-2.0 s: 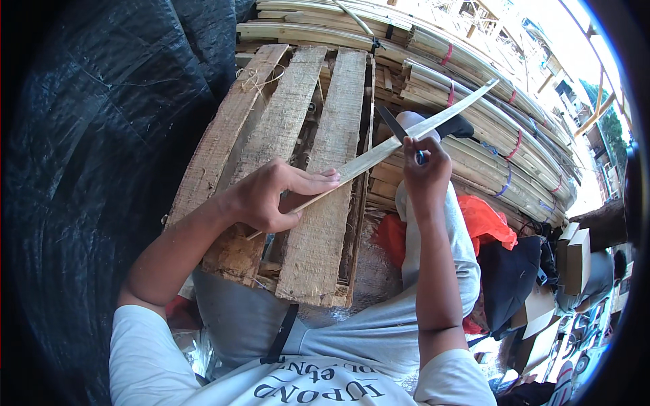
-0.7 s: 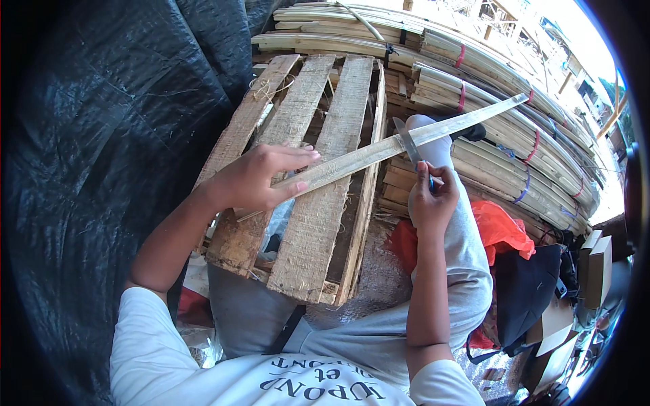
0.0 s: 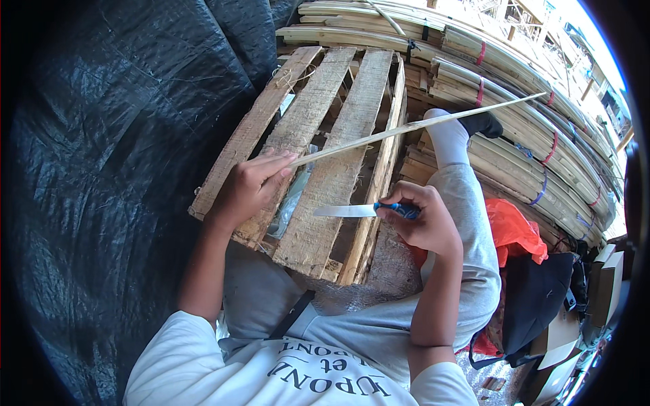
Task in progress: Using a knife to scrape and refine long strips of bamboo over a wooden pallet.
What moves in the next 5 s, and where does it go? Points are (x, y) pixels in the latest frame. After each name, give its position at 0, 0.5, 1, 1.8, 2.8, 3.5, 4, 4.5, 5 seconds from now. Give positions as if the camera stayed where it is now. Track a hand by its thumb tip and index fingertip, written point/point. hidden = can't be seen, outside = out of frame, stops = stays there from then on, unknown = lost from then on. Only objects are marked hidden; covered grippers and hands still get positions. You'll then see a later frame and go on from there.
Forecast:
long pale bamboo strip: (401, 130) (396, 124) (378, 110) (396, 115) (441, 113) (427, 119) (428, 116) (421, 112) (419, 116)
knife with blue and black handle: (373, 210) (362, 201) (385, 135) (437, 156) (450, 146) (438, 132) (449, 130) (425, 125) (436, 126)
left hand: (289, 172)/(295, 153) (283, 162)/(283, 153) (278, 161)/(279, 155) (292, 180)/(293, 168) (325, 142)/(337, 131) (336, 156)/(347, 142) (335, 153)/(342, 141) stops
right hand: (382, 211)/(384, 206) (372, 205)/(376, 197) (393, 140)/(399, 137) (443, 169)/(445, 164) (453, 160)/(453, 153) (439, 133)/(439, 145) (450, 129)/(450, 143) (430, 126)/(430, 139) (436, 128)/(438, 137)

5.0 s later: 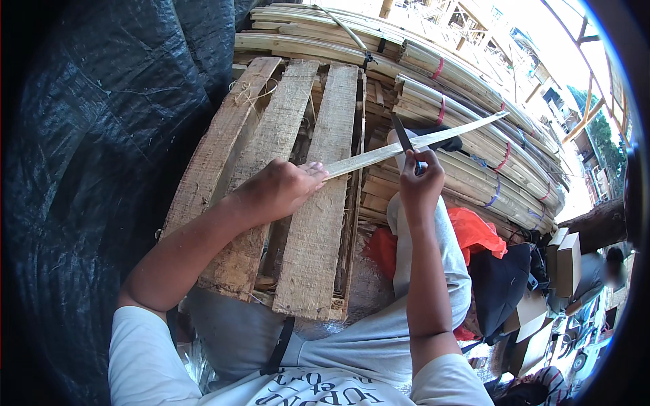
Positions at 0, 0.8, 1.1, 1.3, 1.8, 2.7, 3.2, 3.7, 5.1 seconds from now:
knife with blue and black handle: (408, 149) (409, 148) (401, 149) (400, 149) (405, 149) (365, 159) (382, 154) (384, 151) (389, 150)
right hand: (409, 151)/(410, 159) (410, 152)/(409, 154) (400, 156)/(399, 157) (400, 155)/(400, 155) (405, 156)/(405, 157) (372, 161)/(370, 163) (393, 159)/(390, 159) (387, 162)/(388, 162) (391, 157)/(392, 160)

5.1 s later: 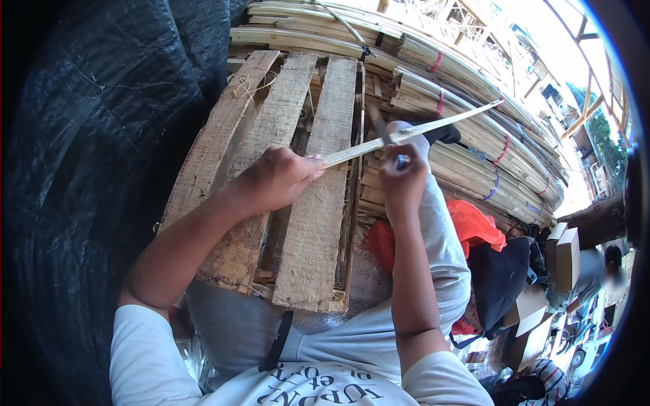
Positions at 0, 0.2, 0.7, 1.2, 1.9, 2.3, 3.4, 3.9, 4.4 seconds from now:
knife with blue and black handle: (387, 141) (405, 142) (396, 141) (377, 146) (389, 144) (372, 148) (396, 142) (381, 148) (368, 148)
right hand: (389, 148)/(390, 152) (407, 147)/(407, 153) (398, 146)/(400, 150) (379, 152)/(382, 156) (391, 147)/(392, 152) (373, 151)/(376, 155) (395, 148)/(394, 151) (384, 152)/(385, 156) (372, 155)/(372, 158)

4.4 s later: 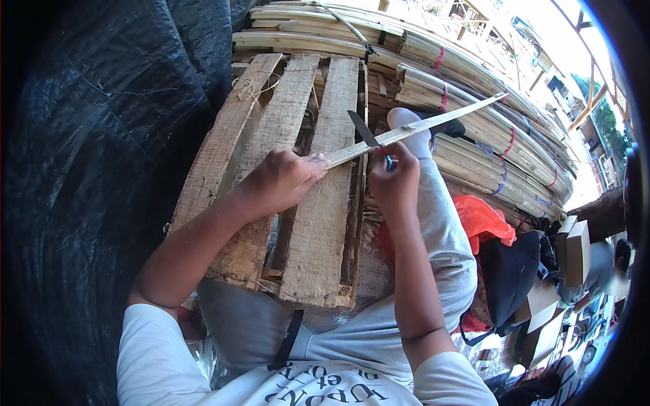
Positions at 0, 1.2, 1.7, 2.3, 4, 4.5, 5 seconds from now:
knife with blue and black handle: (374, 144) (384, 146) (367, 149) (388, 145) (382, 129) (401, 124) (400, 128)
left hand: (319, 176)/(324, 162) (324, 173)/(329, 160) (321, 176)/(326, 163) (326, 172)/(329, 161) (321, 169)/(328, 156) (324, 194)/(342, 160) (319, 196)/(344, 168)
right hand: (378, 151)/(378, 154) (386, 150)/(387, 156) (373, 152)/(375, 157) (389, 148)/(392, 155) (371, 131)/(373, 153) (392, 135)/(391, 152) (392, 140)/(392, 153)

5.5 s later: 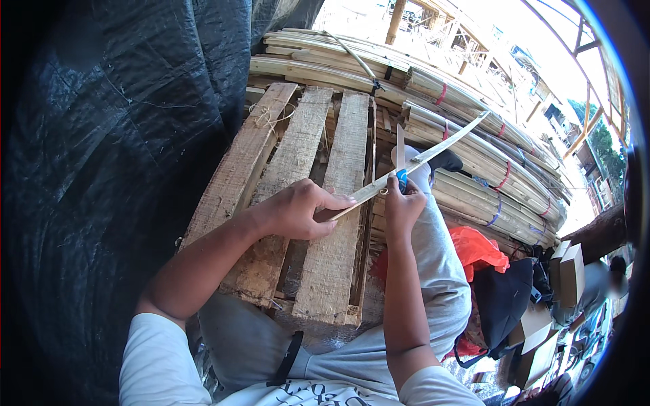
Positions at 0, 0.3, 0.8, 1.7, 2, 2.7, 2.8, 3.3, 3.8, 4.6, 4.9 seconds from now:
knife with blue and black handle: (401, 167) (401, 161) (413, 148) (402, 173) (387, 173) (391, 169) (409, 168) (398, 170) (391, 174) stops
left hand: (330, 224)/(353, 201) (328, 225)/(353, 201) (337, 214)/(349, 187) (326, 204)/(335, 188) (326, 202)/(332, 190) (325, 205)/(333, 191) (326, 206)/(334, 191) (326, 206)/(332, 192) (327, 209)/(333, 194) (324, 203)/(332, 191) (323, 201)/(331, 189)
right hand: (394, 174)/(390, 183) (393, 171)/(390, 183) (404, 151)/(404, 166) (403, 173)/(404, 180) (398, 170)/(399, 178) (396, 175)/(398, 179) (404, 175)/(406, 179) (398, 173)/(402, 176) (399, 178)/(401, 180) (396, 178)/(399, 181) (387, 175)/(391, 179)

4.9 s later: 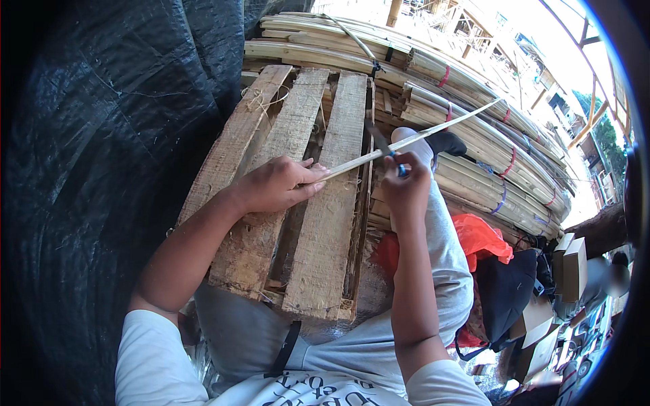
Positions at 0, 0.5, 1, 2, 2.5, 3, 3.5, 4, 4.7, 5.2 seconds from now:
long pale bamboo strip: (405, 142) (409, 142) (416, 140) (421, 138) (422, 141) (417, 140) (413, 141) (407, 144) (400, 147) (400, 150)
right hand: (387, 158)/(390, 163) (393, 160)/(396, 165) (392, 158)/(397, 160) (393, 154)/(398, 157) (388, 154)/(393, 155) (385, 151)/(392, 155) (385, 161)/(392, 165) (402, 159)/(406, 162) (386, 159)/(389, 163) (395, 160)/(396, 165)

